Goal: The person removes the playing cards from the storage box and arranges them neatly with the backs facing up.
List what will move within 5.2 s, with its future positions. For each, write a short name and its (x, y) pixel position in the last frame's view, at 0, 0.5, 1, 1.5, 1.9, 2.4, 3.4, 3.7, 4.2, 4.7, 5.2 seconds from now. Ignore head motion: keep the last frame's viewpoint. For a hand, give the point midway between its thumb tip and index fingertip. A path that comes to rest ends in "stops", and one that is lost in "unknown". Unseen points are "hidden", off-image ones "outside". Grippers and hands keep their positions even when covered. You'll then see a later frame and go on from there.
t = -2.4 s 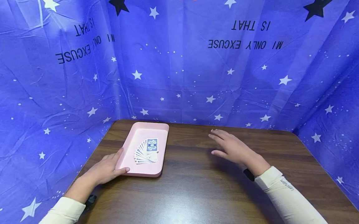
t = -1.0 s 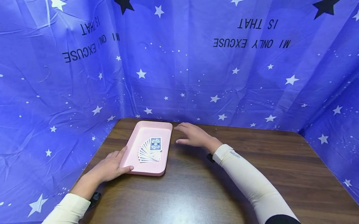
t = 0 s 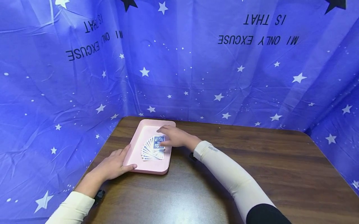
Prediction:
blue-backed playing card: (159, 142) (159, 142) (159, 142) (159, 143) (159, 143) (159, 143) (159, 142) (159, 142) (159, 139) (163, 136) (170, 133)
right hand: (158, 139) (154, 141) (155, 142) (155, 144) (155, 144) (155, 144) (155, 143) (155, 143) (156, 140) (159, 135) (166, 132)

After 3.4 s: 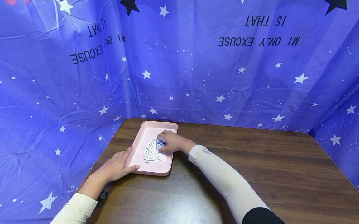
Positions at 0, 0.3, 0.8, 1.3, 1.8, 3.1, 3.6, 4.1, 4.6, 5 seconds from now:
blue-backed playing card: (161, 144) (161, 143) (161, 141) (164, 137) (171, 134) (186, 135) stops
right hand: (157, 144) (157, 144) (158, 142) (161, 137) (168, 134) (183, 136) (182, 138) (182, 137) (175, 131) (165, 134)

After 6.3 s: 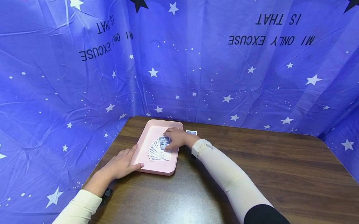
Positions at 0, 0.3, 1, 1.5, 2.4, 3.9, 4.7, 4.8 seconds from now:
blue-backed playing card: (165, 143) (165, 143) (165, 143) (165, 141) (173, 134) (204, 134) (206, 138) (206, 138)
right hand: (163, 142) (163, 143) (164, 143) (163, 142) (173, 135) (204, 135) (206, 139) (205, 139)

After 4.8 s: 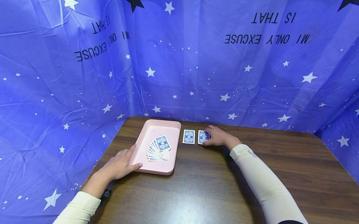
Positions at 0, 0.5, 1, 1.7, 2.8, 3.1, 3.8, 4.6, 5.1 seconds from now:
right hand: (203, 138) (204, 139) (204, 139) (193, 133) (160, 141) stops

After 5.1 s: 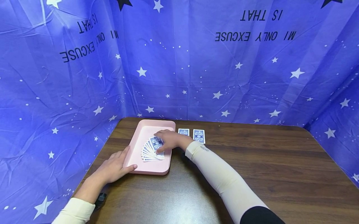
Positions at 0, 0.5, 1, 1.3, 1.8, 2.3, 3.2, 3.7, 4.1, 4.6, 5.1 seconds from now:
blue-backed playing card: (157, 144) (157, 144) (157, 144) (157, 144) (158, 142) (161, 138) (186, 132) (199, 132) (207, 135) (213, 136) (213, 137)
right hand: (155, 144) (155, 144) (155, 145) (155, 144) (155, 143) (158, 138) (184, 133) (198, 133) (206, 135) (211, 137) (212, 138)

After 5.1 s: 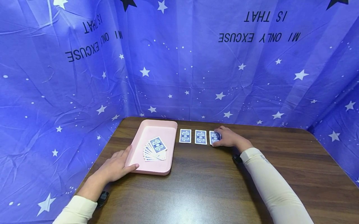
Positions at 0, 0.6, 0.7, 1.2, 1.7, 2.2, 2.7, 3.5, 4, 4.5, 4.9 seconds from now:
right hand: (214, 138) (214, 138) (213, 138) (207, 134) (194, 130) (174, 133) (159, 140) (155, 145) stops

